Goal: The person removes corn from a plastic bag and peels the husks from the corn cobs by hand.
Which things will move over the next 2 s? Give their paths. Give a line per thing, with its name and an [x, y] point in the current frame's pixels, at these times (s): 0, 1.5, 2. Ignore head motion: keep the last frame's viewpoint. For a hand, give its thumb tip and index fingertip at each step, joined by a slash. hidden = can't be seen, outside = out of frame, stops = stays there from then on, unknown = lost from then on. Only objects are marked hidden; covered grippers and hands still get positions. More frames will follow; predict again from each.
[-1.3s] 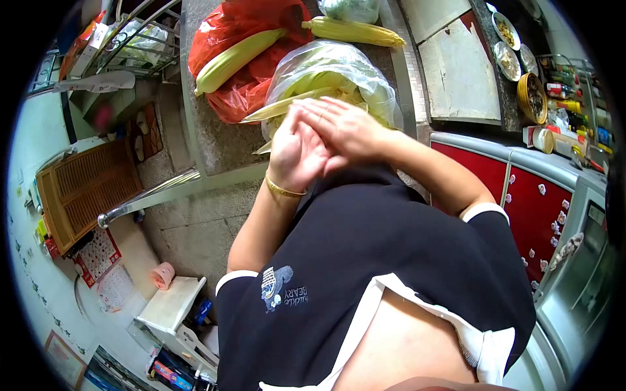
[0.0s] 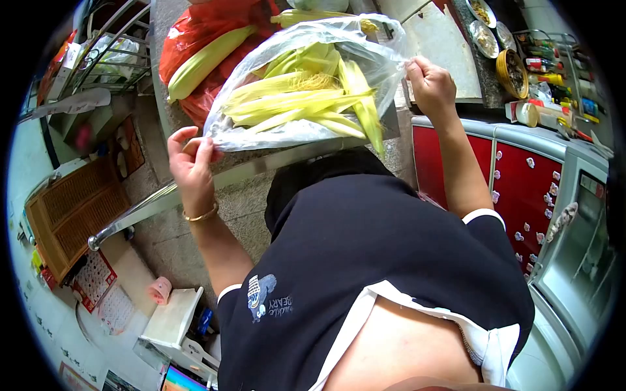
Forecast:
clear plastic bag of corn husks: [305, 86] [286, 106] [290, 110]
ear of corn in green husk: [207, 60] [206, 58] [183, 37]
left hand: [209, 137]/[198, 128] [206, 73]/[190, 47] [191, 99]/[172, 56]
right hand: [411, 61]/[409, 72] [294, 121]/[298, 107] [301, 125]/[292, 80]

